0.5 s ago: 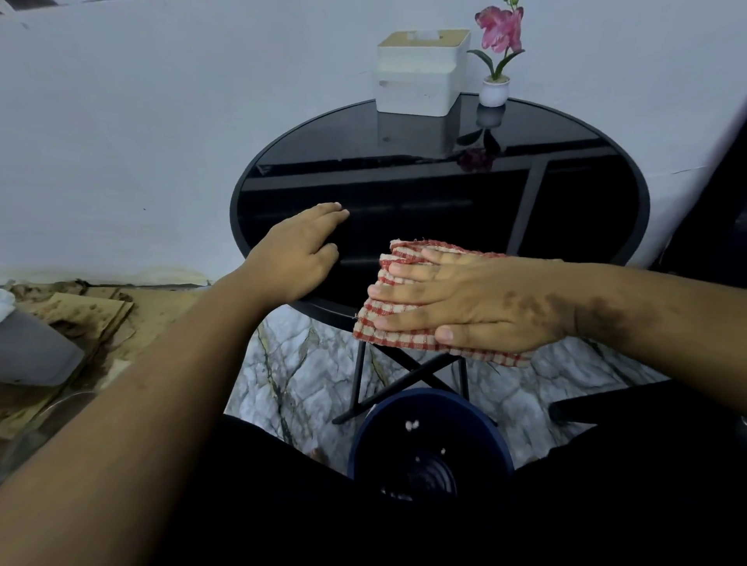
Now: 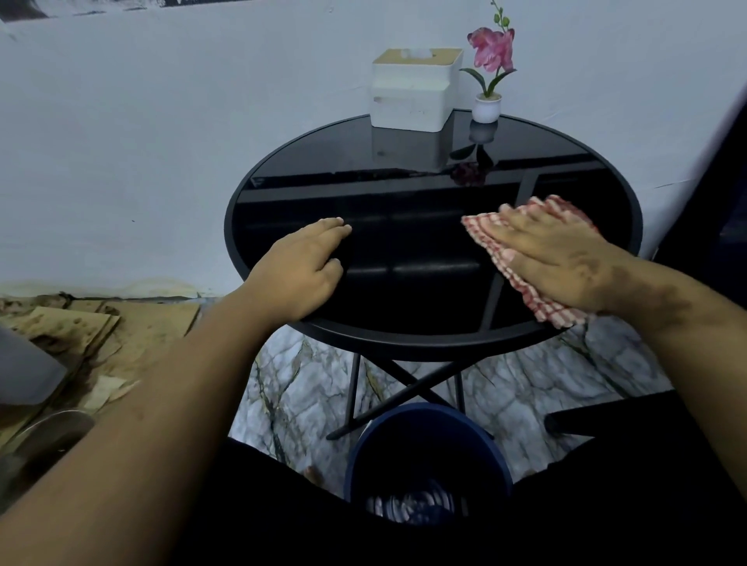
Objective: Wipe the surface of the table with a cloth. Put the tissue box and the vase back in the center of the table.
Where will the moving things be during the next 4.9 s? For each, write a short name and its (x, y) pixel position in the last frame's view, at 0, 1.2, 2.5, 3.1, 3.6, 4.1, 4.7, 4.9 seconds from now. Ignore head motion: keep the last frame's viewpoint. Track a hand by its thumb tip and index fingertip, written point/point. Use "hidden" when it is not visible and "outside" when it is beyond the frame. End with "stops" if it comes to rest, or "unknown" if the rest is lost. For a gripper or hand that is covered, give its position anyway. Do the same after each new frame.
red and white checkered cloth: (537, 259) (555, 288) (576, 132) stops
white tissue box with wooden lid: (414, 90) (414, 90) (414, 90) (414, 87) (388, 100) (345, 130) (340, 136) (337, 136)
left hand: (332, 260)/(346, 226) (357, 247)/(364, 216) (379, 110)/(363, 86) (402, 102)/(378, 79) (380, 111)/(354, 92) (338, 147)/(308, 116) (336, 156)/(311, 111) (334, 158)/(315, 111)
right hand: (505, 247)/(485, 218) (505, 272)/(513, 230) (430, 111)/(456, 79) (406, 105)/(464, 51) (388, 121)/(439, 62) (360, 159)/(383, 85) (343, 162)/(378, 96) (343, 160)/(369, 99)

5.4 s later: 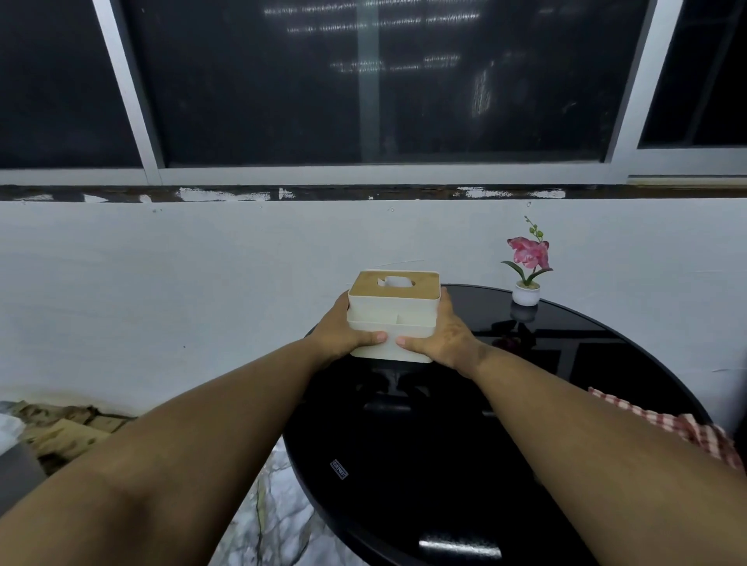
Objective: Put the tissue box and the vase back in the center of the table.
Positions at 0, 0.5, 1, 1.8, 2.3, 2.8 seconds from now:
small white vase with pink orchid: (526, 293) (526, 293) (527, 291) (495, 314) (472, 334) (473, 332)
left hand: (390, 338)/(372, 296) (421, 276)/(412, 261) (441, 280)/(427, 292) (438, 278)/(420, 293) (415, 282)/(402, 285) (415, 283)/(400, 283)
right hand: (398, 341)/(424, 293) (512, 308)/(528, 296) (512, 291)/(538, 290) (486, 321)/(494, 315) (464, 343)/(467, 333) (461, 340)/(465, 327)

